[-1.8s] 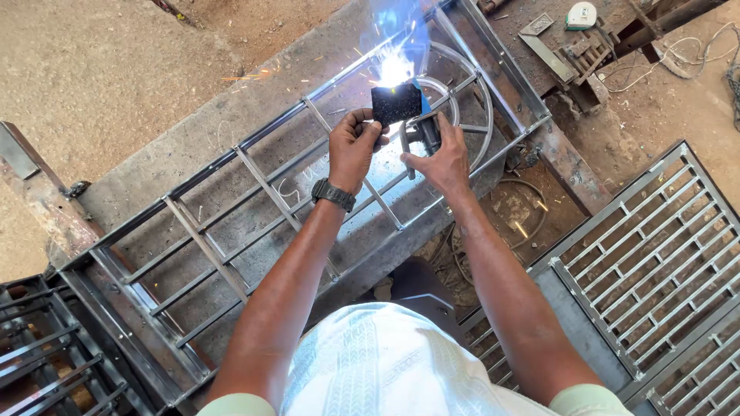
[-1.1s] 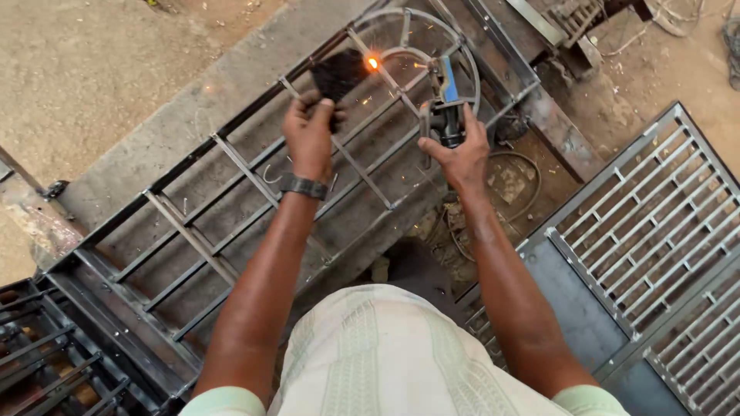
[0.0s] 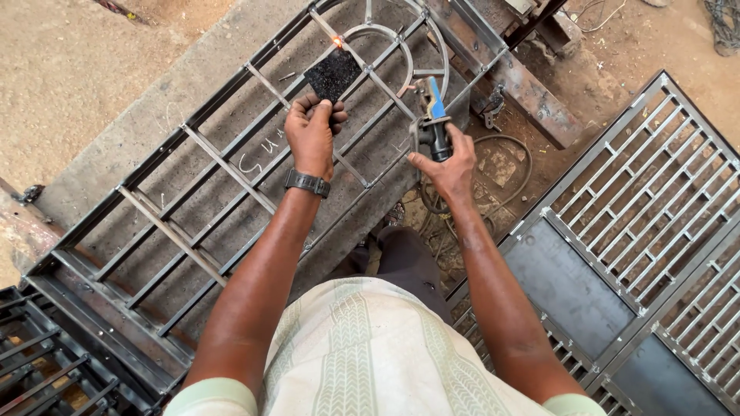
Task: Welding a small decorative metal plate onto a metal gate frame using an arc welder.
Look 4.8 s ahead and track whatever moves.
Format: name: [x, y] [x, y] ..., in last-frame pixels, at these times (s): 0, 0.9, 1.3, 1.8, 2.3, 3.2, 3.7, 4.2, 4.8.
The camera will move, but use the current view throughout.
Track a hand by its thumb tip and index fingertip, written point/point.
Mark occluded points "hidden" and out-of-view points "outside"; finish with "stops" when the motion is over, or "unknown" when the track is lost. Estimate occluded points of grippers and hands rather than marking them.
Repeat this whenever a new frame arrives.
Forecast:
dark welding glass plate: [332, 74] [422, 87] [419, 87] [418, 90] [419, 89] [399, 88] [305, 168] [397, 196] hidden
blue and black electrode holder: [436, 118] [442, 120] [440, 119] [441, 121] [441, 121] [462, 97] [583, 182] [645, 148] [605, 102]
short electrode stub: [413, 88] hidden hidden hidden hidden [447, 58] [604, 116] [660, 85] hidden
left hand: [324, 102]/[321, 97] [394, 108]/[395, 98] [394, 108]/[395, 100] [394, 110]/[397, 102] [395, 110]/[396, 103] [377, 112]/[376, 100] [287, 187]/[285, 180] [385, 211]/[378, 205] outside/[484, 3]
right hand: [410, 155]/[451, 127] [410, 135]/[454, 104] [409, 137]/[454, 105] [407, 138]/[451, 105] [407, 138]/[451, 107] [438, 131]/[466, 108] [568, 199]/[576, 165] [629, 166]/[624, 160] [593, 144]/[599, 136]

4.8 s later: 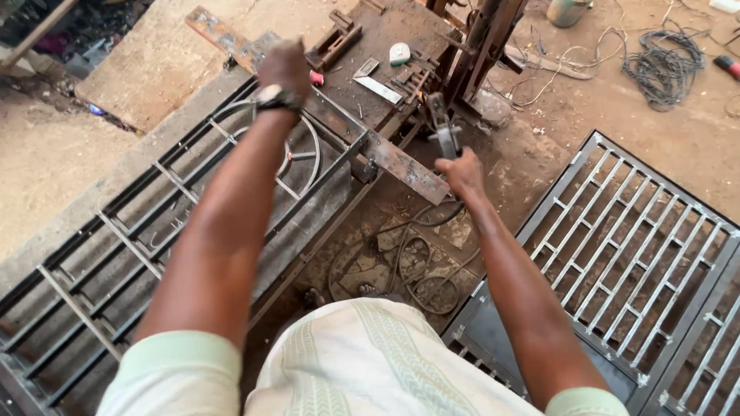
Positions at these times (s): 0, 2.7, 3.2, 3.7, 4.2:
blue and black electrode holder: [444, 129] hidden [367, 281] [334, 303] [346, 301]
long welding electrode rod: hidden outside outside [159, 344] [190, 302]
left hand: [298, 55]/[297, 62] outside outside [262, 291]/[262, 283] [289, 283]/[289, 276]

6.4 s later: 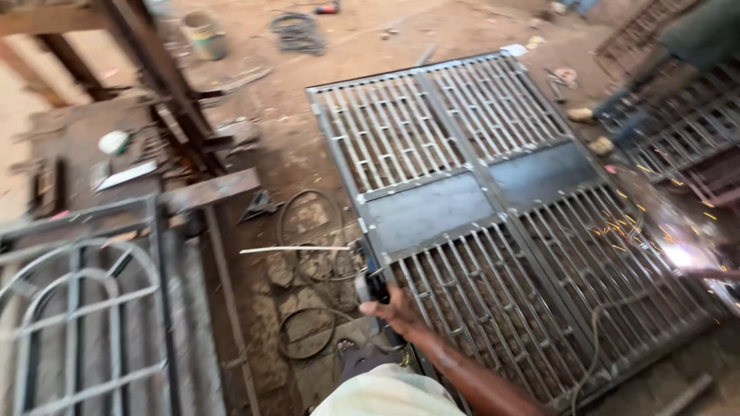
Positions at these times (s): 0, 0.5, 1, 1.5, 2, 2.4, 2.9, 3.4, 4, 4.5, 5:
dark welding glass plate: hidden hidden outside [136, 391] [110, 300] [167, 231] [183, 234] [126, 257] [169, 234] [182, 234] [184, 236]
blue and black electrode holder: [369, 273] [379, 285] [364, 272] [284, 229] [278, 233] [280, 231] [302, 222] [284, 226] [281, 230] stops
long welding electrode rod: [295, 248] [324, 224] [294, 220] [199, 218] [196, 221] [221, 220] [240, 205] [202, 216] [223, 221] stops
right hand: [365, 307]/[371, 291] [366, 310]/[371, 284] [350, 301]/[360, 276] [280, 279]/[291, 241] [279, 285]/[287, 242] [279, 283]/[290, 239] [292, 254]/[299, 234] [282, 279]/[295, 234] [283, 282]/[293, 241] stops

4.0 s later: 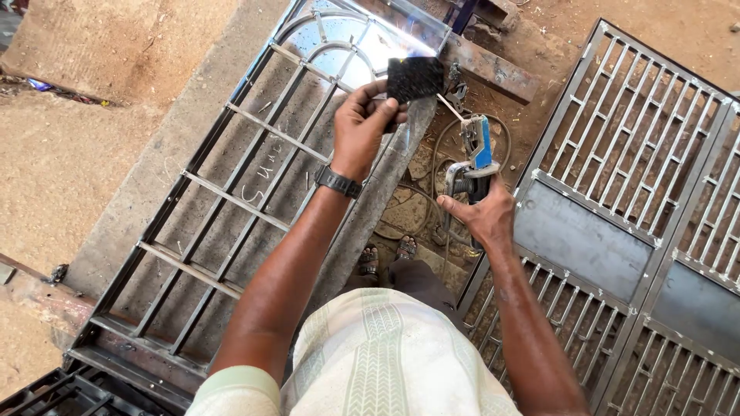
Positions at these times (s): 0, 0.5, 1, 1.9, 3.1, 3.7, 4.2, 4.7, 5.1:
dark welding glass plate: [415, 79] [420, 87] [417, 90] [348, 64] [417, 87] [417, 85] [294, 89] [350, 100] [374, 114]
blue and black electrode holder: [479, 162] [479, 163] [479, 163] [478, 164] [476, 164] [475, 164] [471, 180] [462, 180] [462, 181]
long welding electrode rod: [449, 106] [452, 110] [451, 111] [433, 93] [450, 113] [449, 113] [408, 113] [408, 124] [418, 131]
left hand: [389, 101]/[387, 83] [395, 109]/[394, 93] [393, 109]/[392, 94] [347, 91]/[338, 84] [394, 107]/[395, 94] [394, 106]/[394, 92] [296, 115]/[287, 110] [333, 126]/[332, 114] [352, 134]/[353, 122]
right hand: [439, 201]/[472, 176] [439, 202]/[472, 174] [440, 201]/[473, 174] [439, 202]/[474, 178] [437, 203]/[473, 177] [439, 204]/[472, 177] [436, 225]/[467, 191] [431, 227]/[462, 192] [430, 227]/[461, 190]

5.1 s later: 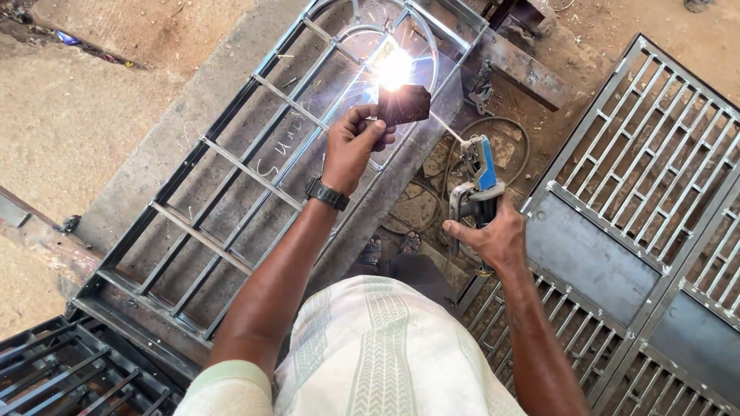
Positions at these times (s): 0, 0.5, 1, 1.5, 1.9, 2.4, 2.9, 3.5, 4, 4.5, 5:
dark welding glass plate: [404, 104] [402, 104] [402, 105] [403, 108] [404, 106] [349, 81] [407, 101] stops
long welding electrode rod: [445, 126] [446, 128] [447, 128] [446, 126] [447, 128] [434, 112] [446, 127] stops
left hand: [379, 122]/[381, 109] [379, 122]/[381, 111] [379, 122]/[380, 111] [381, 124]/[381, 110] [381, 124]/[382, 113] [344, 107]/[338, 101] [381, 120]/[384, 108] stops

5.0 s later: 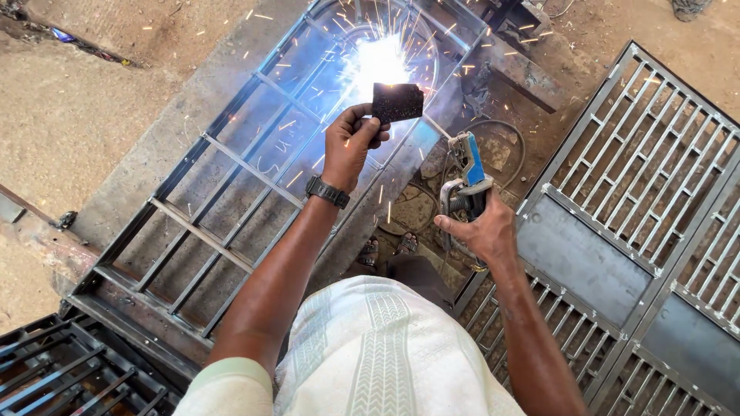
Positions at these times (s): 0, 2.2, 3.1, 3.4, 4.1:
dark welding glass plate: [398, 102] [424, 109] [427, 116] stops
blue and black electrode holder: [471, 178] [438, 45] [412, 55] [415, 57] [420, 58]
long welding electrode rod: [437, 127] hidden [398, 86] [401, 86] [405, 87]
left hand: [373, 120]/[376, 109] [400, 132]/[405, 120] [407, 137]/[410, 127] stops
right hand: [436, 221]/[470, 188] [451, 86]/[472, 78] [449, 108]/[444, 58] [452, 109]/[435, 56] [456, 109]/[445, 54]

